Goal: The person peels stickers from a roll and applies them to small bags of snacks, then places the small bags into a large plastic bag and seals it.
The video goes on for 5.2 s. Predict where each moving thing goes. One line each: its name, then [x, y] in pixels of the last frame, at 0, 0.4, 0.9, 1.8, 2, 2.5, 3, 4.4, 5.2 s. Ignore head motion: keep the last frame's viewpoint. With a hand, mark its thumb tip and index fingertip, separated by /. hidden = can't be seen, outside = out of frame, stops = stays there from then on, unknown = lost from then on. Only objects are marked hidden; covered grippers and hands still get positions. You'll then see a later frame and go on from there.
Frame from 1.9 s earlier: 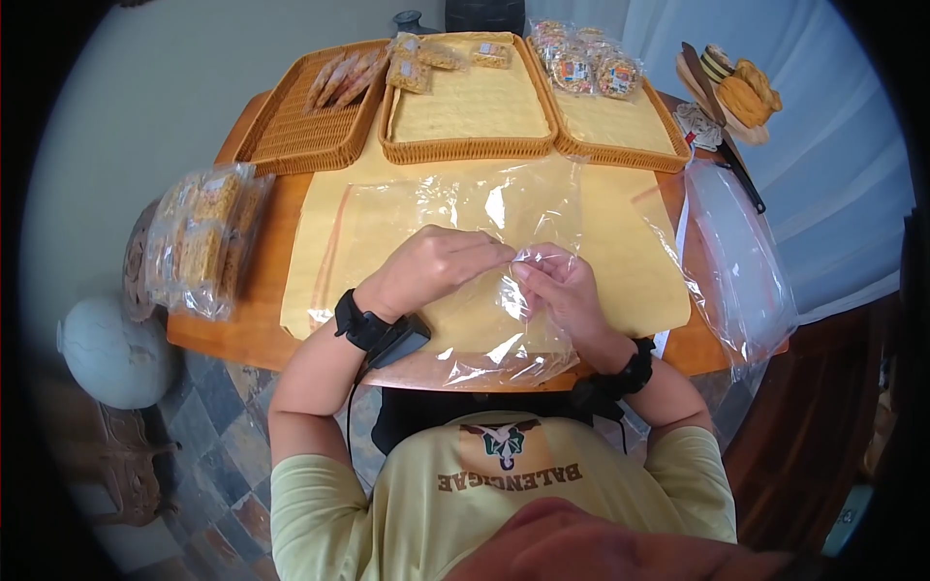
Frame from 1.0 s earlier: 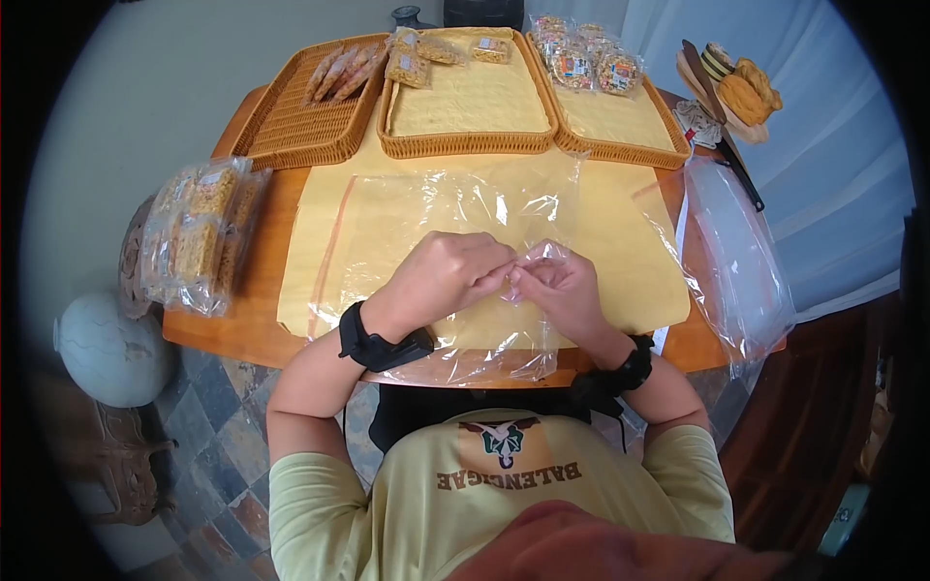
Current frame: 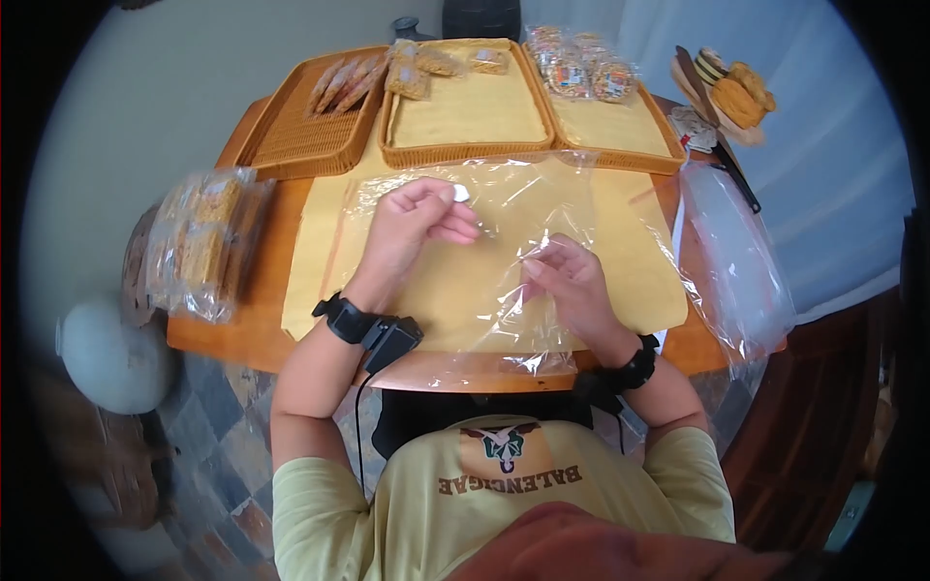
large clear plastic bag: [472, 264] [635, 212] [705, 252] [694, 259] [683, 281] [683, 281] [683, 281] [683, 281] [713, 303]
small white sticker: [459, 192] [391, 162] [423, 196] [286, 327] [281, 320] hidden hidden hidden hidden
yellow table mat: [487, 257] [487, 257] [487, 257] [487, 257] [459, 238] [457, 218] [452, 220] [496, 253] [496, 253]
left hand: [451, 191]/[464, 198] [378, 158]/[396, 158] [402, 193]/[419, 199] [278, 332]/[288, 329] [271, 323]/[281, 321] [305, 296]/[306, 290] [352, 273]/[350, 255] [531, 341]/[570, 307] [606, 285]/[633, 234]
right hand: [529, 265]/[526, 262] [754, 237]/[747, 225] [751, 295]/[747, 288] [683, 282]/[696, 245] [551, 354]/[534, 295] [516, 302]/[492, 268] [522, 274]/[504, 252] [561, 434]/[547, 399] [776, 359]/[775, 353]

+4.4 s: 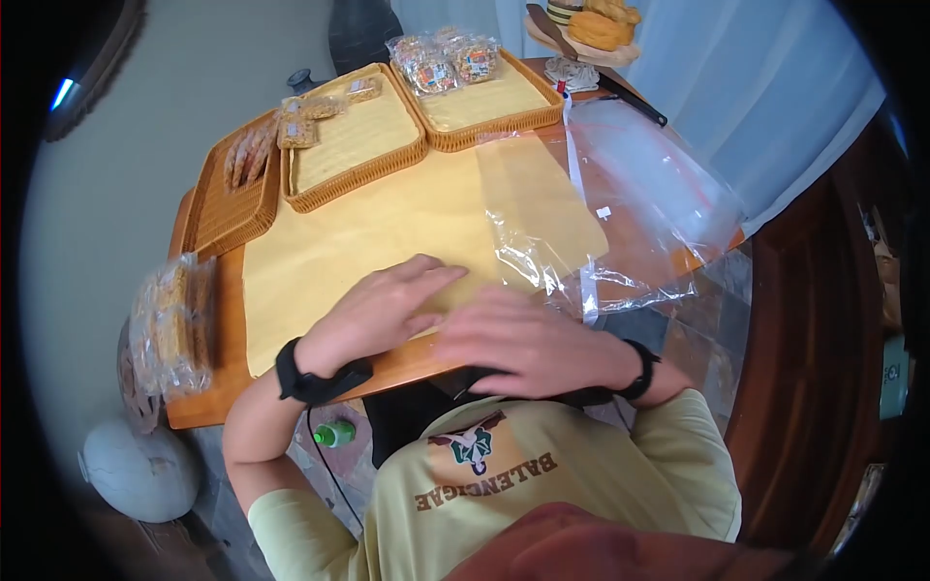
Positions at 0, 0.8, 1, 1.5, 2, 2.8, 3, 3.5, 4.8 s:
large clear plastic bag: [581, 218] [614, 217] [653, 147] [545, 147] [363, 175] [394, 221] [395, 227] [392, 238] [375, 243]
large clear plastic bag: [610, 225] [610, 225] [610, 225] [610, 225] [610, 236] [663, 189] [663, 184] [575, 159] [651, 160]
left hand: [432, 315]/[454, 272] [487, 241]/[499, 186] [501, 187]/[479, 120] [413, 152]/[415, 134] [261, 228]/[259, 214] [287, 242]/[282, 222] [286, 240]/[285, 221] [285, 247]/[299, 249] [265, 256]/[269, 259]
right hand: [486, 393]/[450, 360] [703, 244]/[699, 239] [783, 177]/[770, 166] [699, 183]/[689, 175] [678, 252]/[688, 236] [715, 180]/[715, 169] [713, 168]/[715, 150] [458, 288]/[407, 234] [705, 137]/[712, 144]

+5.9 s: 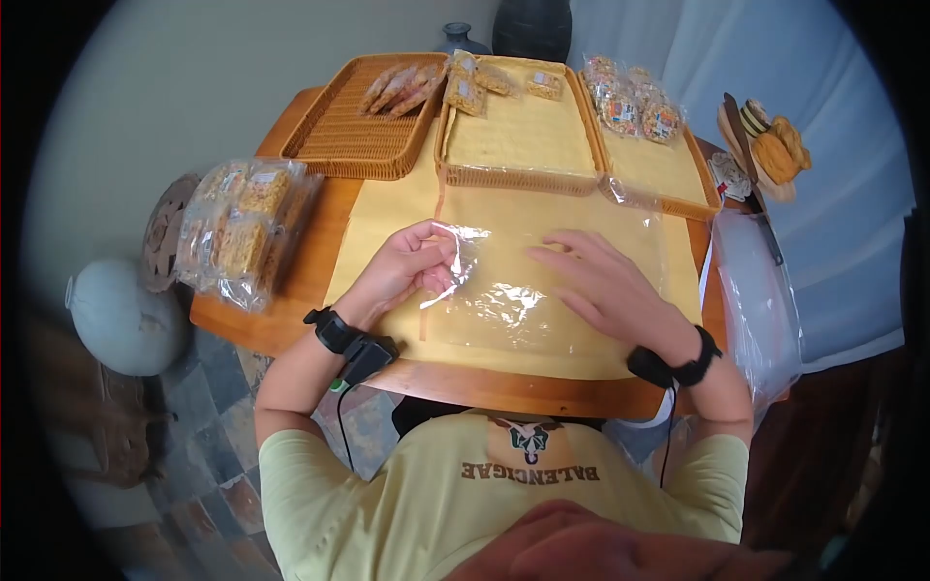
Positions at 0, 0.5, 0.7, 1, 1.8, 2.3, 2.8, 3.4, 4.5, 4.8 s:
large clear plastic bag: [541, 283] [548, 287] [542, 291] [550, 291] [616, 294] [637, 297] [631, 289] [643, 278] [656, 301] [643, 313]
snack packet with pink label: hidden hidden hidden hidden hidden hidden [388, 82] [388, 82] [562, 239] [605, 277]
left hand: [447, 243]/[457, 239] [479, 268]/[474, 268] [482, 270]/[471, 271] [492, 297]/[482, 297] [557, 280]/[566, 266] [585, 264]/[610, 264] [575, 261]/[600, 256] [392, 70]/[386, 56] [525, 222]/[516, 214] [564, 258]/[566, 250]
right hand: [563, 295]/[540, 247] [503, 263]/[482, 242] [503, 260]/[498, 250] [533, 270]/[530, 263] [603, 259]/[602, 252] [649, 267]/[648, 256] [591, 329]/[584, 319] [589, 325]/[583, 319] [581, 335]/[584, 329] [570, 349]/[577, 345]

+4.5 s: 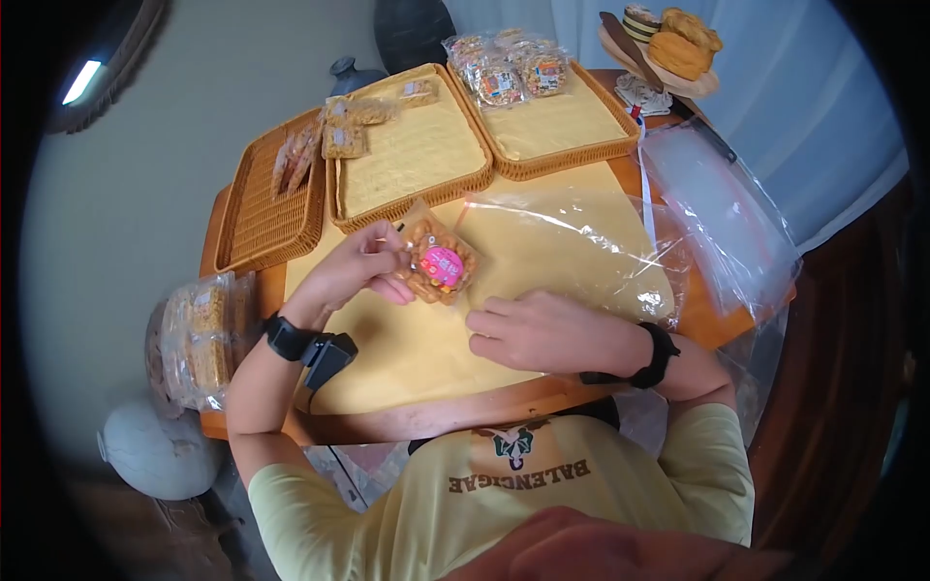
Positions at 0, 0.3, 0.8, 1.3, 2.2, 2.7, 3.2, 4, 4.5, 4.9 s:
large clear plastic bag: [574, 276] [564, 295] [557, 300] [549, 298] [547, 293] [552, 293] [513, 278] [525, 277] [534, 301] [563, 307]
snack packet with pink label: [437, 261] [503, 276] [575, 277] [604, 237] [616, 239] stops
snack packet with pink label: [283, 164] [283, 164] [283, 164] [283, 164] [283, 164] [283, 164] [283, 164] [290, 167] [361, 271] [512, 285]
left hand: [408, 254]/[399, 249] [464, 270]/[468, 258] [535, 278]/[555, 248] [582, 251]/[578, 225] [558, 301]/[589, 280] [553, 290]/[583, 269] [426, 288]/[439, 278] [273, 159]/[268, 161] [326, 258]/[331, 254] [475, 294]/[490, 284]
right hand: [504, 342]/[502, 337] [496, 360]/[499, 356] [471, 393]/[474, 385] [463, 383]/[466, 373] [549, 417]/[511, 373] [516, 375]/[485, 335] [429, 353]/[439, 330] [444, 362]/[465, 348] [457, 357]/[476, 345] [451, 359]/[455, 345]

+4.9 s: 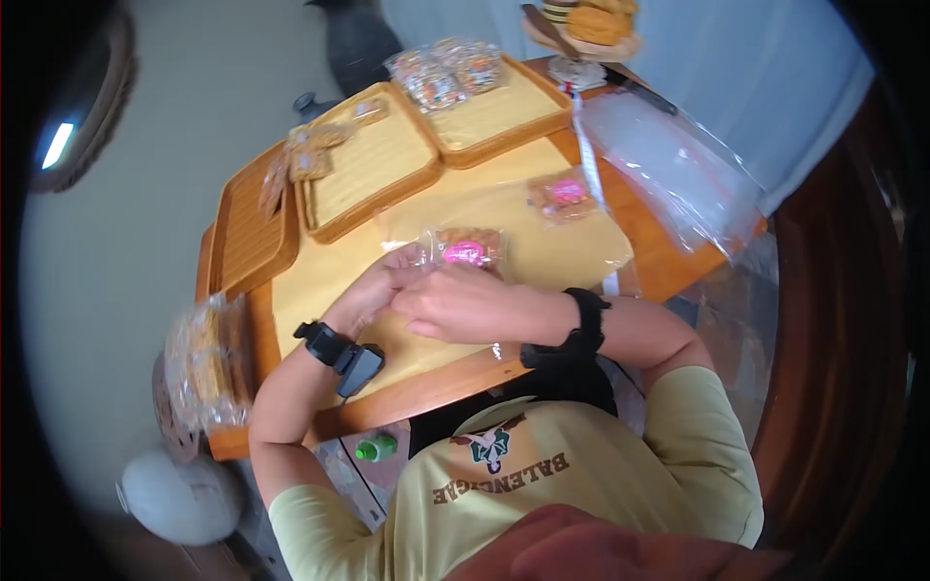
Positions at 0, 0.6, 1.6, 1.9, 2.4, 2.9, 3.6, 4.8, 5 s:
large clear plastic bag: [509, 261] [529, 263] [548, 272] [523, 272] [515, 244] [482, 253] [477, 240] [501, 236] [491, 233]
snack packet with pink label: [464, 254] [501, 239] [523, 266] [582, 277] [558, 212] [571, 211] stops
yellow pastry packet with white label: [310, 163] [310, 163] [310, 163] [310, 163] [310, 163] [310, 163] [310, 163] [334, 153] [334, 153]
left hand: [431, 267]/[445, 258] [474, 238]/[487, 221] [491, 272]/[510, 262] [549, 294]/[576, 281] [524, 250]/[568, 227] [487, 253]/[520, 227] [293, 179]/[292, 173] [333, 159]/[309, 141] [337, 160]/[319, 142]
right hand: [413, 325]/[415, 312] [460, 340]/[459, 308] [457, 336]/[465, 327] [435, 350]/[444, 341] [439, 342]/[413, 304] [520, 317]/[483, 276] [455, 329]/[428, 300] [432, 308]/[454, 301] [434, 308]/[456, 301]

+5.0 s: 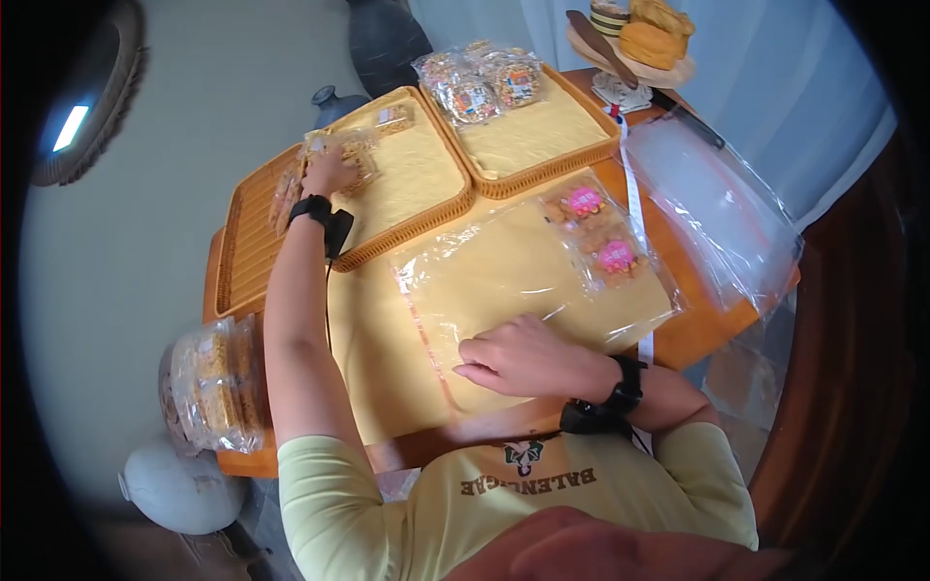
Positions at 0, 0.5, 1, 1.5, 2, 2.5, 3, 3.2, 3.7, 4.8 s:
large clear plastic bag: [530, 290] [532, 287] [541, 297] [574, 288] [582, 286] [586, 285] [590, 297] [590, 295] [572, 295] [559, 293]
yellow pastry packet with white label: [353, 164] [352, 156] [444, 339] [567, 276] [604, 309] [619, 296] [640, 312] [642, 310] [650, 314] [650, 314]
left hand: [356, 172]/[337, 150] [365, 188]/[353, 155] [451, 374]/[477, 321] [561, 307]/[589, 262] [584, 333]/[631, 298] [594, 329]/[617, 281] [580, 340]/[636, 320] [593, 338]/[645, 323] [470, 355]/[504, 337] [524, 90]/[507, 78]
right hand: [463, 371]/[487, 363] [468, 366]/[493, 361] [467, 365]/[483, 358] [468, 379]/[478, 359] [474, 359]/[472, 345] [467, 370]/[463, 360] [471, 368]/[467, 358] [466, 374]/[462, 366] [488, 378]/[476, 373] [496, 393]/[477, 381]

